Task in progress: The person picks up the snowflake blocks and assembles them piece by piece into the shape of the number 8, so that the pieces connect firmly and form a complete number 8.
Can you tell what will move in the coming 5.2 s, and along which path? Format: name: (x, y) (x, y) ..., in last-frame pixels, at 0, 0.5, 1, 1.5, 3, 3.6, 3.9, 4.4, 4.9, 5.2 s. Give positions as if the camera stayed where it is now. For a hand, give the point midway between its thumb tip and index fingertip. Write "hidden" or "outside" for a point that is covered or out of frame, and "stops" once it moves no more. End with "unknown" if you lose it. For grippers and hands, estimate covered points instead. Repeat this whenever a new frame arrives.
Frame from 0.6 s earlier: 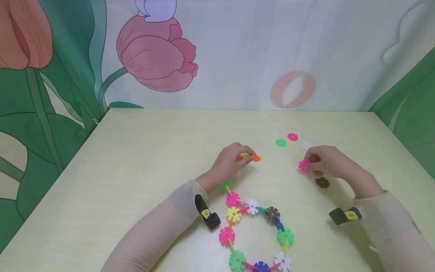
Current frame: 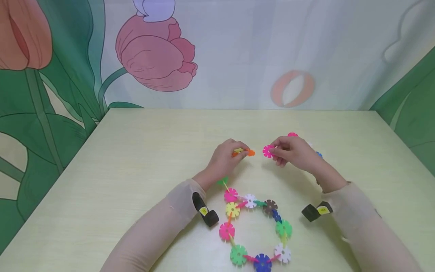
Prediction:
pink snowflake block: (268, 151) (261, 151) (261, 154) (259, 155) (249, 153) stops
orange snowflake block: (251, 153) (250, 153) (250, 153) (251, 153) (240, 153) stops
right hand: (266, 152) (258, 151) (258, 153) (256, 153) (257, 149) (287, 142) (299, 143) (300, 144) (300, 144) (294, 143)

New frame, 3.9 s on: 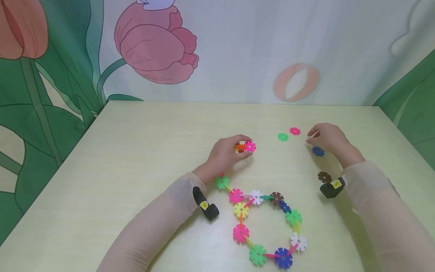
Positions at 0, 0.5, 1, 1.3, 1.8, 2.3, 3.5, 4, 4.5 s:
white snowflake block: (309, 141) (310, 140) (307, 141) (306, 139) (280, 138) (264, 150) (259, 150) (259, 148) (252, 148)
right hand: (301, 139) (302, 139) (302, 139) (296, 138) (275, 141) (263, 153) (257, 155) (257, 152) (261, 150)

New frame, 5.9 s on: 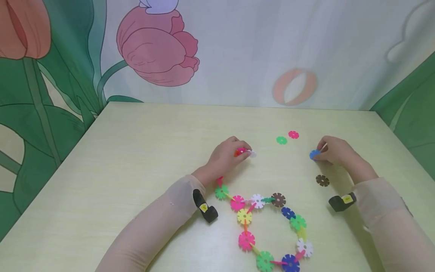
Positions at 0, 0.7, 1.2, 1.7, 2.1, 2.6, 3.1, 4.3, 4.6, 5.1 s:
multicolored snowflake block chain: (256, 209) (257, 209) (258, 210) (260, 210) (264, 206) stops
white snowflake block: (251, 153) (252, 154) (253, 155) (251, 152) (249, 152) (247, 152) (244, 151) (241, 154) stops
blue snowflake block: (315, 155) (290, 144) (266, 155) (262, 156) (259, 155) (257, 155) (253, 151) (249, 153) stops
right hand: (308, 153) (286, 143) (265, 154) (260, 153) (258, 153) (256, 153) (252, 149) (296, 155) (307, 167) (312, 175)

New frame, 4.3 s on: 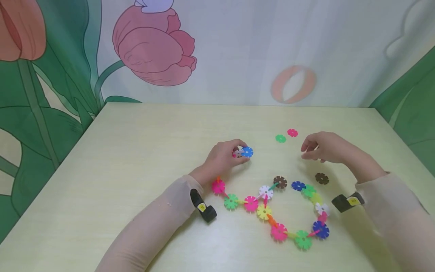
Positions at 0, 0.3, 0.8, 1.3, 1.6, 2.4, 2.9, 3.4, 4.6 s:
multicolored snowflake block chain: (263, 202) (263, 202) (264, 202) (264, 203) (264, 202) (265, 203) (266, 203) (267, 201) (268, 194)
brown snowflake block: (322, 178) (322, 178) (320, 176) (320, 171) (309, 157) (263, 157) (258, 156) (257, 154) (248, 153)
right hand: (295, 154) (306, 165) (311, 174) (310, 167) (302, 156) (263, 158) (256, 158) (256, 157) (255, 152)

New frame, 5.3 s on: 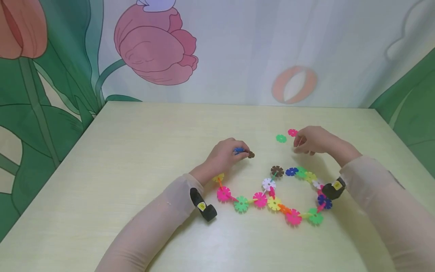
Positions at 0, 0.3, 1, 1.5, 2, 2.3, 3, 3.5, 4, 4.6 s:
green snowflake block: (281, 138) (281, 138) (281, 138) (282, 138) (282, 134) (270, 149) (262, 155) (258, 153) (255, 152) (255, 152)
right hand: (289, 149) (293, 146) (279, 138) (278, 138) (277, 136) (267, 147) (259, 153) (254, 151) stops

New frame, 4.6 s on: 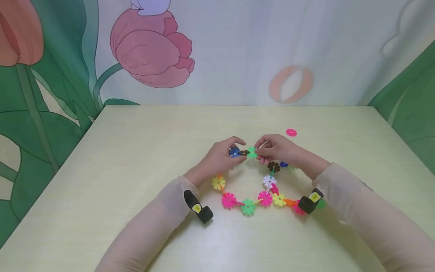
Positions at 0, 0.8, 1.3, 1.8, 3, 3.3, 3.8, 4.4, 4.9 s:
brown snowflake block: (244, 153) (237, 154) stops
pink snowflake block: (291, 132) (291, 132) (291, 132) (291, 134) (284, 132) (275, 135) (262, 152) (254, 156) (252, 154)
right hand: (252, 150) (265, 138) (285, 131) (285, 131) (278, 132) (271, 138) (260, 155) (252, 160) (249, 158)

